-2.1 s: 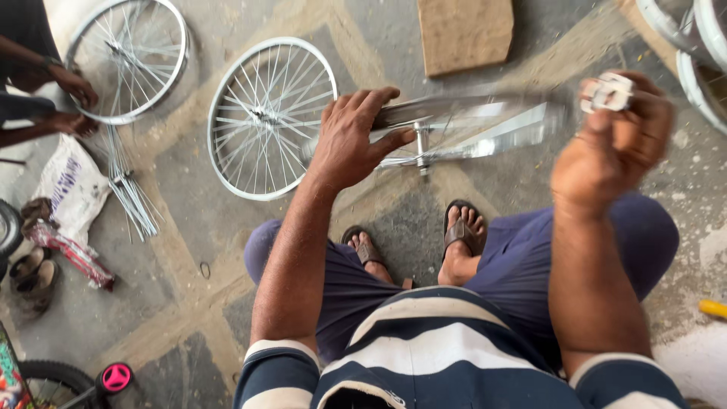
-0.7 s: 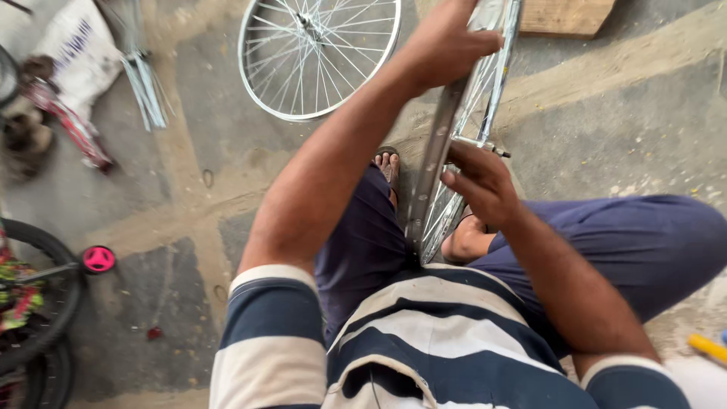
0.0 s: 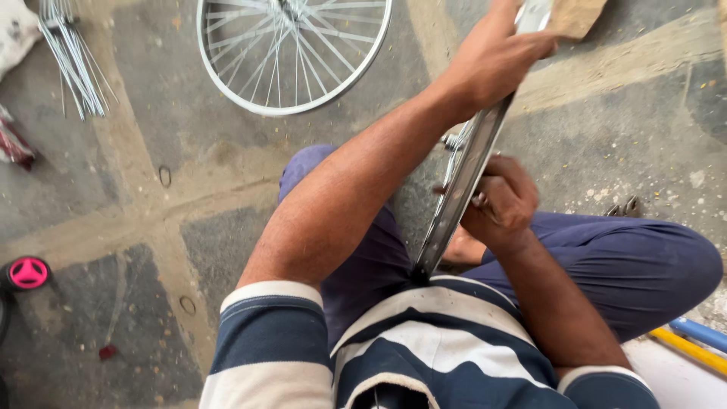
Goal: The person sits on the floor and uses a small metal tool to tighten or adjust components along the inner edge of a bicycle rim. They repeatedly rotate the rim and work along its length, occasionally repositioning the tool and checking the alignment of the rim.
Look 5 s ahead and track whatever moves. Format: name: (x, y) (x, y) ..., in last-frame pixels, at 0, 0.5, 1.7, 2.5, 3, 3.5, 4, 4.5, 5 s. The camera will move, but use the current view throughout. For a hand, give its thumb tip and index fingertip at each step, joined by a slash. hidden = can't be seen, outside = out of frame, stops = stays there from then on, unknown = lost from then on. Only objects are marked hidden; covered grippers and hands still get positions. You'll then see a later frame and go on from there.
small round metal spoke wrench: (479, 200) (484, 172) hidden hidden hidden (443, 174) hidden hidden hidden
left hand: (548, 40)/(529, 27) (538, 34)/(507, 3) (533, 39)/(501, 1) (533, 43)/(503, 8) (516, 41)/(495, 10) (511, 47)/(496, 18) (541, 45)/(510, 4) (555, 54)/(532, 4) (554, 51)/(529, 4)
right hand: (438, 189)/(465, 175) (481, 188)/(491, 173) (466, 194)/(450, 164) (448, 192)/(434, 168) (432, 177)/(447, 170) (448, 196)/(429, 175) (445, 196)/(430, 175) (476, 205)/(455, 177) (470, 203)/(456, 175)

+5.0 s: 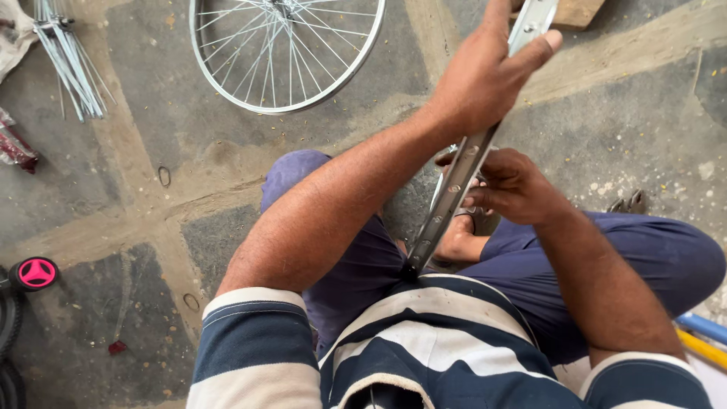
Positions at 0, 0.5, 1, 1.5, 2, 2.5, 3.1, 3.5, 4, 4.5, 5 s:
small round metal spoke wrench: hidden hidden hidden (481, 177) (467, 186) hidden hidden hidden hidden (456, 178) (449, 179)
left hand: (552, 42)/outside (533, 57)/(524, 14) (545, 41)/outside (544, 36)/outside (540, 43)/(511, 4) (546, 42)/(517, 2) (550, 44)/(522, 9) (546, 50)/(514, 13) (512, 46)/(503, 15) (515, 46)/(503, 15) (519, 48)/(504, 18)
right hand: (466, 201)/(451, 172) (465, 184)/(459, 168) (471, 184)/(476, 169) (446, 170)/(469, 177) (430, 188)/(443, 167) (457, 186)/(464, 156) (481, 194)/(460, 164) (449, 192)/(441, 168) (451, 195)/(423, 179) (432, 184)/(438, 163) (428, 179)/(449, 174)

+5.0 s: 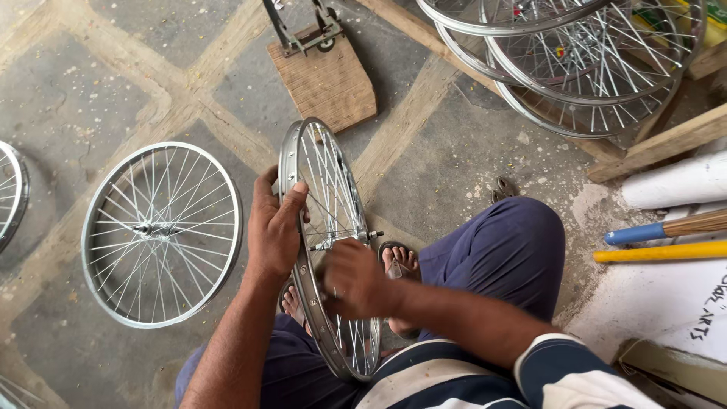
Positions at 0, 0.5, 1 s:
small round metal spoke wrench: (335, 285) (329, 290) (323, 294)
right hand: (313, 301)/(324, 286) (337, 298)/(307, 287) (329, 314)/(316, 293)

